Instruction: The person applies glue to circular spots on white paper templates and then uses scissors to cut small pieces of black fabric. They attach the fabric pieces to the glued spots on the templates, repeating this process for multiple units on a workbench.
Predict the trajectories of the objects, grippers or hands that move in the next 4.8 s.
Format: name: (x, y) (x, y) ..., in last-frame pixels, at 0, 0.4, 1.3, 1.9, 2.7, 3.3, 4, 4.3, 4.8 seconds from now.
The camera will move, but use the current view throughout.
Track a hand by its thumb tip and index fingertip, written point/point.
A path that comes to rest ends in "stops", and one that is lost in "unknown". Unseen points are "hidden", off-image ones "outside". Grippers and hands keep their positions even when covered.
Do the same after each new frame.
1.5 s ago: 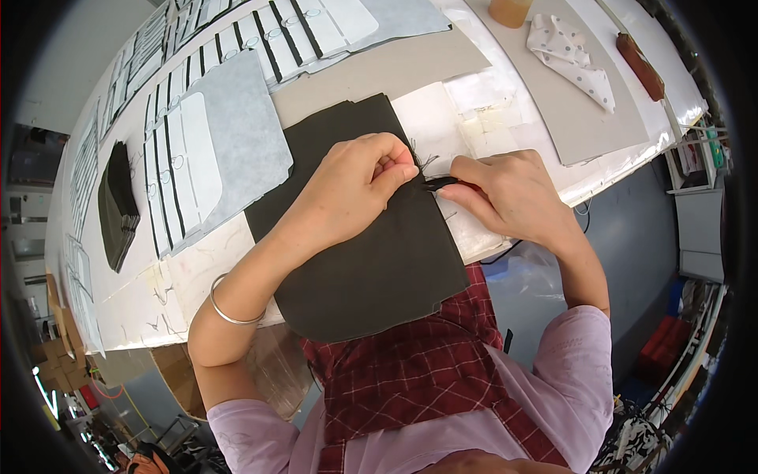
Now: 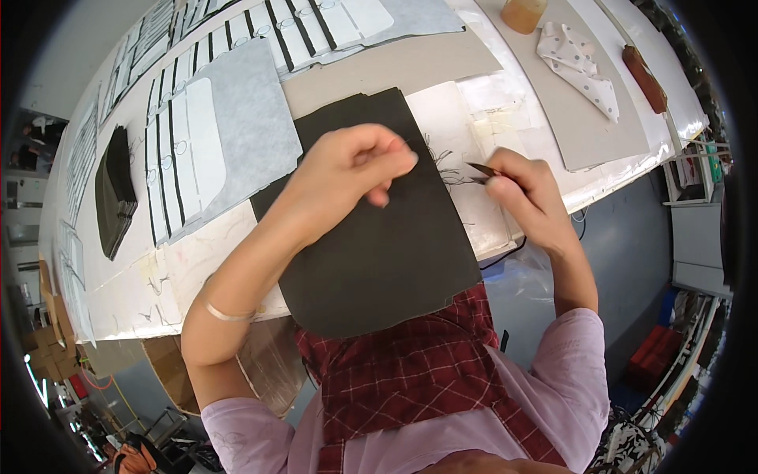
red-handled thread snips: (490, 177) (500, 264) (474, 224) (422, 257) (358, 296) (365, 295) (364, 302) stops
black fabric panel with grey-white backing: (370, 223) (370, 223) (358, 231) (414, 204) (373, 226) stops
left hand: (404, 169)/(391, 179) (169, 342)/(172, 352) (418, 213)/(396, 247) (251, 223)/(261, 255) (300, 214)/(296, 216) (298, 215)/(294, 218) (299, 243)/(299, 232) (297, 235)/(293, 228) (296, 236)/(294, 229)
right hand: (476, 192)/(482, 191) (486, 274)/(474, 251) (435, 241)/(466, 224) (537, 168)/(548, 191) (371, 277)/(377, 266) (378, 280)/(394, 269) (374, 288)/(383, 271) stops

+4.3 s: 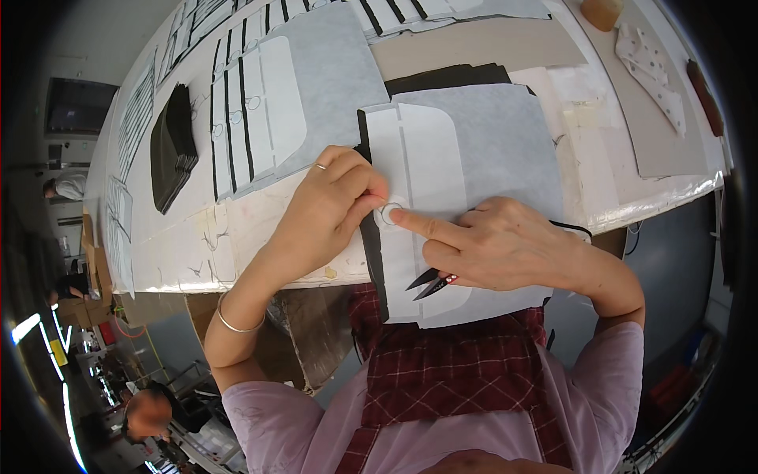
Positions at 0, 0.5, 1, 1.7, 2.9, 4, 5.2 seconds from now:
red-handled thread snips: (434, 281) (433, 281) (435, 282) (439, 281) (411, 165) outside (609, 166)
black fabric panel with grey-white backing: (459, 199) (459, 199) (459, 199) (459, 199) (459, 199) (390, 83) (351, 72)
left hand: (375, 203)/(372, 195) (374, 204)/(374, 196) (375, 200)/(367, 190) (340, 200)/(332, 195) (368, 190)/(359, 184) (285, 165)/(289, 203) (527, 158)/(525, 146)
right hand: (446, 266)/(458, 249) (447, 265)/(457, 248) (449, 268)/(458, 250) (451, 269)/(461, 251) (399, 188)/(445, 163) outside/(549, 3) (592, 174)/(604, 167)

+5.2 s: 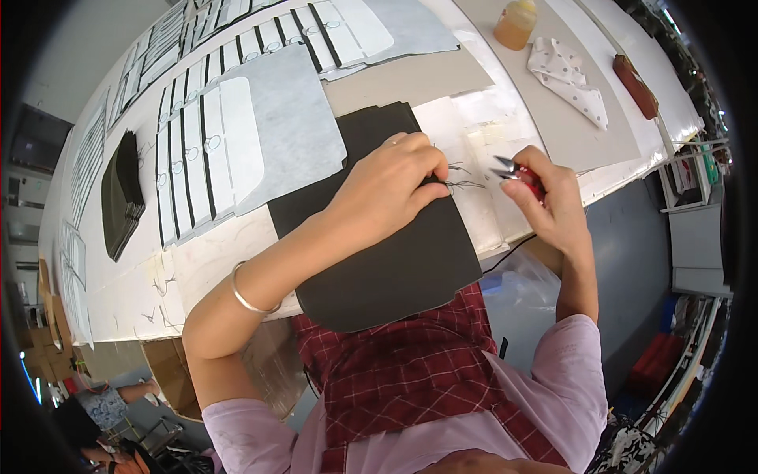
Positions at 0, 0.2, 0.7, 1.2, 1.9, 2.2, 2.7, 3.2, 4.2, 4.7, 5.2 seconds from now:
red-handled thread snips: (519, 174) (479, 206) (466, 188) (473, 282) (480, 264) (460, 218) (556, 191) (369, 303) (357, 302) stops
black fabric panel with grey-white backing: (379, 231) (379, 231) (379, 231) (379, 231) (361, 233) (352, 228) (398, 219) (373, 219) stops
left hand: (436, 182)/(434, 172) (437, 176)/(429, 173) (436, 170)/(426, 172) (182, 317)/(180, 319) (437, 203)/(398, 230) (394, 184)/(382, 219) (280, 251)/(280, 267) (297, 221)/(298, 211) (292, 241)/(286, 232) (303, 241)/(302, 235) (307, 239)/(301, 234)
right hand: (501, 185)/(515, 177) (467, 212)/(488, 203) (451, 194)/(477, 190) (451, 294)/(473, 224) (439, 283)/(453, 243) (434, 233)/(456, 228) (515, 181)/(531, 206) (382, 289)/(388, 275) (374, 285)/(381, 277) stops

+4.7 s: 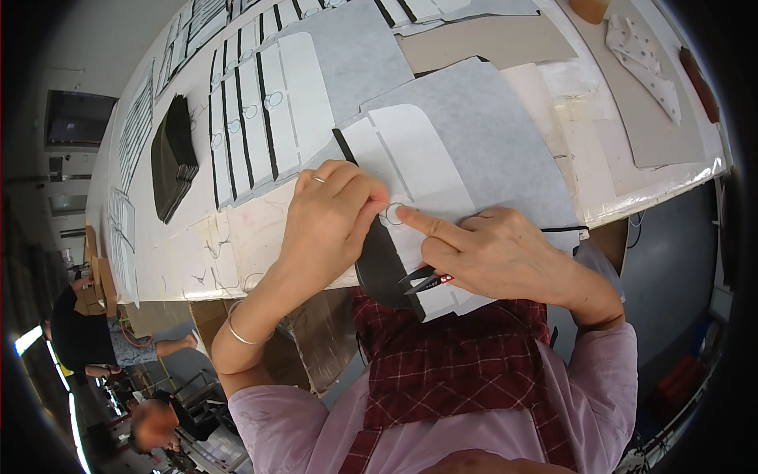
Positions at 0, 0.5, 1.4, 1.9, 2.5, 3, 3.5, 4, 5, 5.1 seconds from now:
red-handled thread snips: (428, 278) (428, 279) (428, 280) (429, 281) (434, 280) (408, 174) (407, 167) (412, 173) (566, 92) (554, 80)
black fabric panel with grey-white backing: (457, 186) (457, 186) (457, 186) (457, 186) (457, 186) (457, 186) (457, 186) (457, 186) outside outside
left hand: (374, 206)/(373, 200) (378, 205)/(372, 198) (378, 203)/(367, 198) (377, 207)/(369, 200) (362, 229)/(352, 214) (361, 196)/(353, 188) (364, 194)/(352, 188) (330, 218)/(324, 209) unknown
right hand: (448, 258)/(457, 254) (445, 263)/(457, 255) (443, 267)/(457, 254) (446, 264)/(457, 254) (445, 267)/(455, 253) (407, 196)/(444, 170) (403, 192)/(441, 164) (407, 192)/(449, 156) (542, 26)/(516, 67) (530, 10)/(505, 50)

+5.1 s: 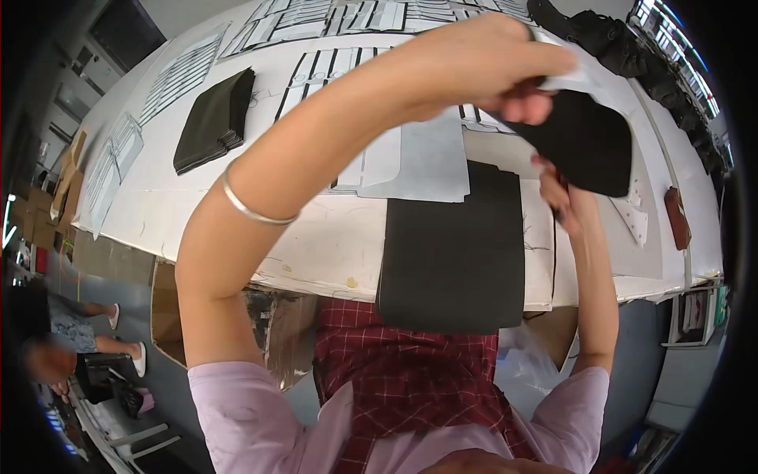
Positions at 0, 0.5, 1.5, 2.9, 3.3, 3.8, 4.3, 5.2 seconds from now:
red-handled thread snips: (558, 196) (493, 117) (568, 243) (501, 327) (495, 323) (481, 322) (489, 315) (573, 308)
black fabric panel with grey-white backing: (559, 121) (434, 139) (432, 133) stops
left hand: (565, 68)/(529, 114) (365, 188)/(350, 212) (515, 237)/(509, 228) (317, 267)/(302, 281) (523, 279)/(482, 279) (484, 289)/(450, 281) (484, 260)/(462, 278) (375, 244)/(370, 238)
right hand: (561, 145)/(533, 167) (468, 135)/(494, 131) (557, 248)/(566, 252) (492, 330)/(503, 319) (486, 322)/(501, 321) (462, 320)/(472, 325) (472, 300)/(473, 321) (555, 291)/(557, 302)

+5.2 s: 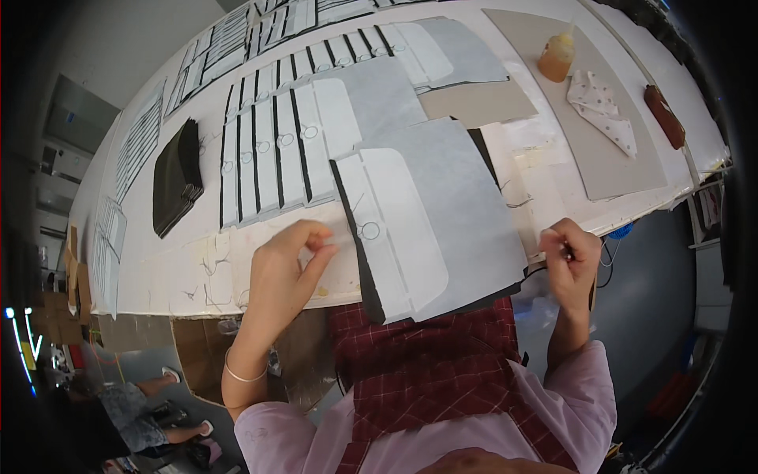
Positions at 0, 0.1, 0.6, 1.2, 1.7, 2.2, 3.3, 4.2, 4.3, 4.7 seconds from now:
red-handled thread snips: (566, 251) (505, 264) (400, 277) (398, 279) (397, 282) (398, 283) (398, 284) (402, 282) (409, 279) (385, 197)
left hand: (332, 249)/(327, 244) (350, 239)/(347, 224) (357, 216)/(353, 209) (358, 227)/(355, 224) (356, 228)/(355, 221) (358, 222)/(355, 218) (353, 221)/(344, 220) (347, 226)/(343, 219) (349, 223)/(346, 215) (349, 218)/(346, 212)
right hand: (541, 238)/(547, 249) (490, 252)/(499, 249) (418, 261)/(390, 239) (415, 263)/(389, 240) (412, 264)/(389, 244) (411, 264)/(389, 244) (411, 266)/(391, 246) (417, 263)/(390, 244) (416, 267)/(395, 245) (381, 213)/(412, 196)

